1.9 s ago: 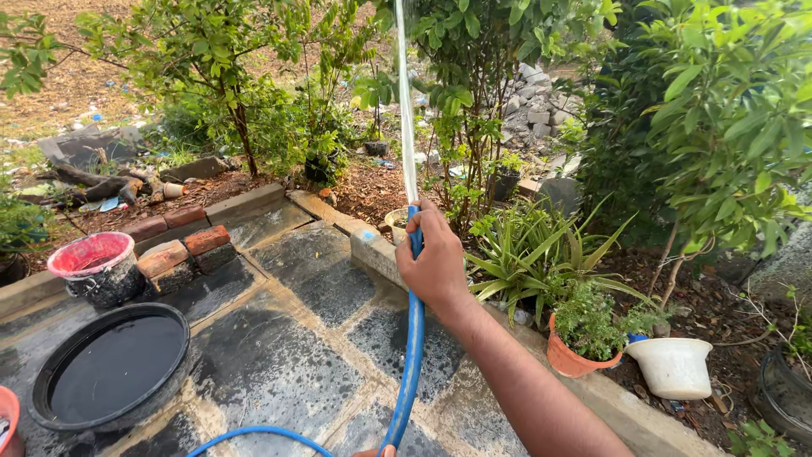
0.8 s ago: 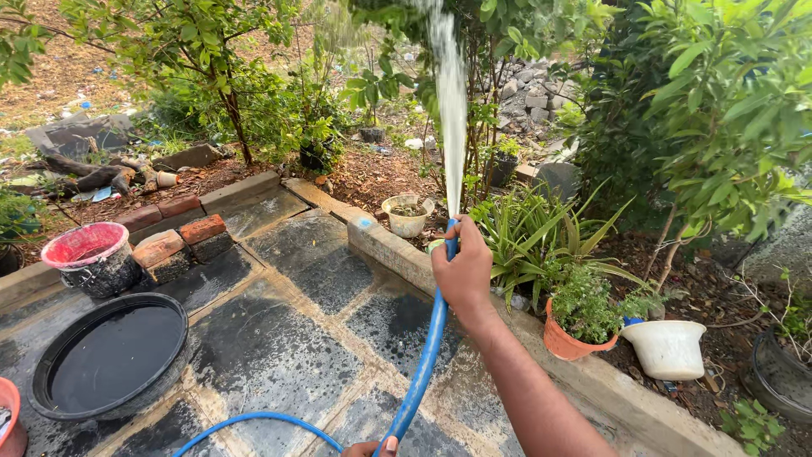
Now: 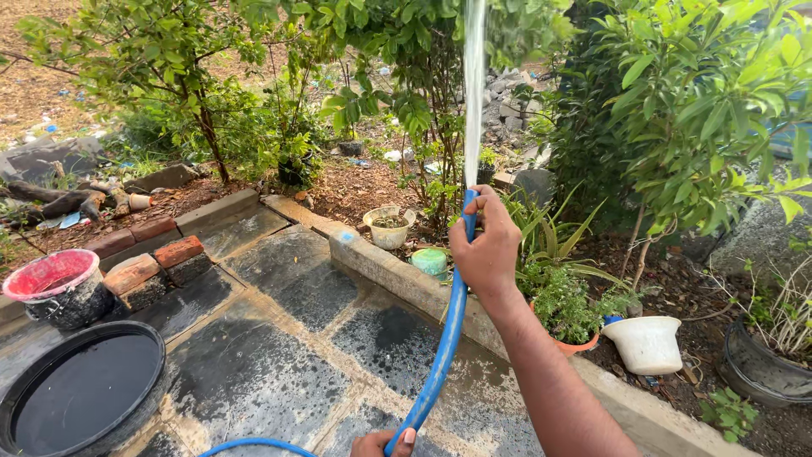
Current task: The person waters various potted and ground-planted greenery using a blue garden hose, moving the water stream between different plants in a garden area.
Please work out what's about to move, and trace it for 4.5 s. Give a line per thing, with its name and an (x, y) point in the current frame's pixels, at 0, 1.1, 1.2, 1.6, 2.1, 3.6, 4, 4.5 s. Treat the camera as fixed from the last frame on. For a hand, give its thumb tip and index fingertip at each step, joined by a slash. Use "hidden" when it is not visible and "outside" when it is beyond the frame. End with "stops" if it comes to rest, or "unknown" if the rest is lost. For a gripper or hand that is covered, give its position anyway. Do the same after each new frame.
blue garden hose: (448, 343) (453, 343) (453, 347) (452, 340) (449, 334) (447, 351) (441, 336) (431, 324)
left hand: (410, 433)/(404, 445) (415, 426)/(402, 454) (414, 426)/outside (413, 421)/(401, 453) (411, 419)/(400, 448) (401, 432)/(394, 450) (399, 430)/(392, 438) (398, 420)/(393, 438)
right hand: (461, 218)/(470, 210) (474, 227)/(486, 217) (475, 226)/(486, 218) (475, 210)/(485, 204) (468, 194)/(482, 191) (469, 250)/(481, 242) (457, 221)/(474, 206) (439, 201)/(451, 182)

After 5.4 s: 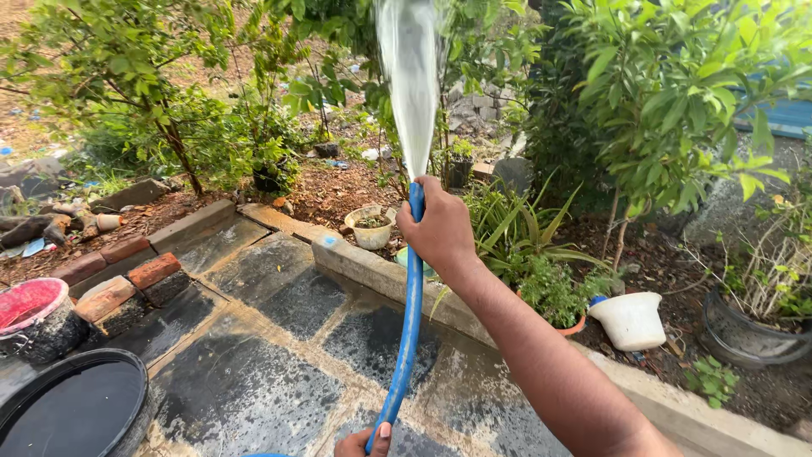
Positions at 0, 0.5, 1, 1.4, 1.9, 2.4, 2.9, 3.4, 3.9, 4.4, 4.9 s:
blue garden hose: (411, 326) (407, 314) (405, 299) (404, 276) (401, 291) (399, 288) (402, 313) (448, 303) (461, 285) (469, 280) (474, 268)
left hand: (387, 423)/(382, 446) (388, 413)/(375, 449) (396, 371)/(379, 420) (397, 338)/(378, 394) (404, 360)/(392, 412) (396, 363)/(398, 415) (413, 381)/(418, 434) (439, 372)/(427, 428) (448, 355)/(434, 411) (457, 350)/(441, 404) (464, 345)/(448, 397)
right hand: (405, 202)/(417, 182) (396, 195)/(409, 174) (401, 181)/(413, 162) (401, 150)/(419, 153) (381, 174)/(392, 158) (381, 177)/(392, 157) (361, 213)/(370, 194) (441, 197)/(454, 181) (462, 174)/(474, 154) (469, 169)/(481, 151) (476, 146)/(488, 123)

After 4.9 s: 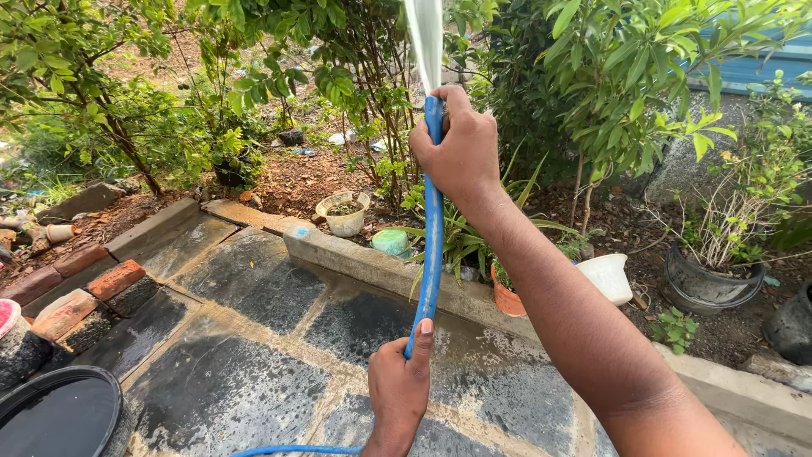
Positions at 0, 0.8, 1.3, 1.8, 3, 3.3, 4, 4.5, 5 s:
blue garden hose: (433, 248) (430, 270) (429, 291) (416, 302) (353, 283) (354, 293) (365, 329) (376, 347) (383, 351)
left hand: (429, 324)/(418, 377) (426, 334)/(416, 389) (422, 357)/(415, 407) (416, 364)/(413, 416) (363, 344)/(363, 397) (362, 356)/(366, 408) (376, 386)/(386, 434) (377, 411)/(375, 453) (381, 412)/outside
right hand: (424, 123)/(435, 99) (425, 168)/(436, 154) (425, 187)/(437, 169) (401, 201)/(411, 182) (311, 162)/(320, 134) (320, 180)/(329, 161) (331, 239)/(338, 219) (361, 254)/(372, 234) (368, 264)/(384, 243)

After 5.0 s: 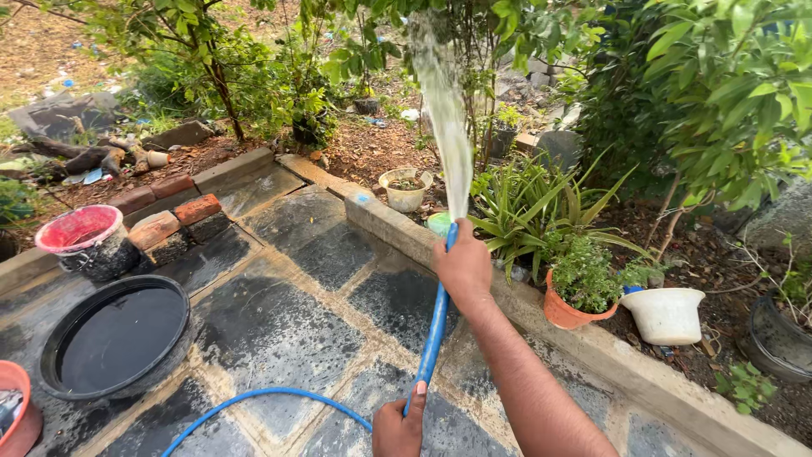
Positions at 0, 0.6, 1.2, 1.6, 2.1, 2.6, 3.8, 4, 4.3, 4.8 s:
blue garden hose: (436, 328) (431, 327) (403, 328) (386, 322) (382, 318) (381, 294) (424, 297) (438, 304) (444, 314) (446, 314)
left hand: (422, 384)/(411, 425) (420, 386)/(410, 424) (414, 374)/(418, 403) (402, 361)/(406, 389) (397, 357)/(402, 386) (388, 341)/(393, 370) (409, 356)/(401, 389) (420, 364)/(404, 399) (430, 369)/(416, 404) (435, 370)/(422, 404)
right hand: (441, 240)/(459, 222) (432, 233)/(448, 212) (364, 236)/(372, 204) (330, 227)/(337, 202) (320, 222)/(322, 196) (340, 173)/(346, 140) (423, 193)/(439, 178) (447, 202)/(464, 186) stops

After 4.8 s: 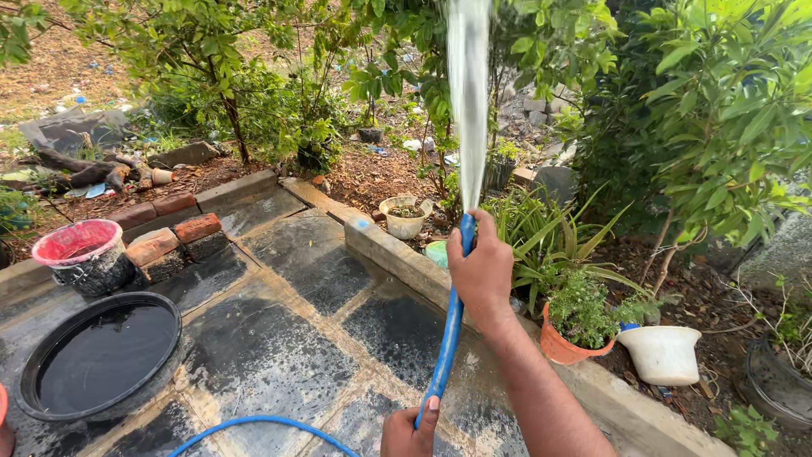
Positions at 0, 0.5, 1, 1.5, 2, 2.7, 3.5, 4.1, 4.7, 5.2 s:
blue garden hose: (449, 340) (453, 338) (463, 333) (464, 337) (440, 388) (420, 398) (429, 388) (445, 348) (438, 347) (430, 345)
left hand: (436, 398)/(422, 434) (440, 397)/(429, 436) (446, 389)/(430, 430) (447, 394)/(429, 437) (421, 450)/outside outside (409, 448)/outside (426, 411)/(408, 455) (427, 407)/(416, 453) (419, 405)/(409, 452)
right hand: (457, 230)/(473, 214) (457, 230)/(473, 212) (475, 220)/(491, 202) (480, 225)/(496, 210) (452, 291)/(468, 274) (432, 303)/(450, 282) (441, 289)/(459, 269) (455, 257)/(474, 239) (444, 243)/(456, 231) (432, 245)/(445, 230)

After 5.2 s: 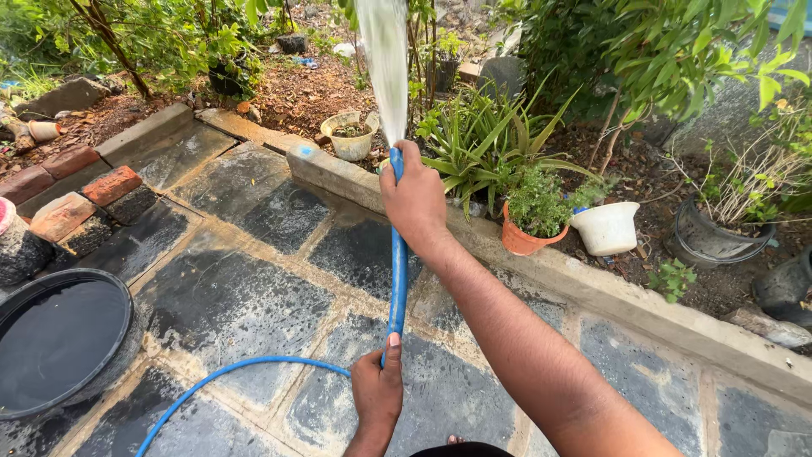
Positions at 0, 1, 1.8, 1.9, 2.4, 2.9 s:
blue garden hose: (400, 275) (364, 286) (368, 292) (364, 294) (340, 290) (343, 289)
left hand: (397, 335)/(394, 378) (366, 344)/(362, 383) (367, 349)/(357, 387) (365, 350)/(356, 386) (353, 345)/(351, 379) (360, 340)/(359, 375)
right hand: (386, 164)/(398, 144) (345, 178)/(357, 160) (354, 174)/(369, 159) (346, 169)/(361, 153) (298, 162)/(313, 137) (288, 163)/(302, 144)

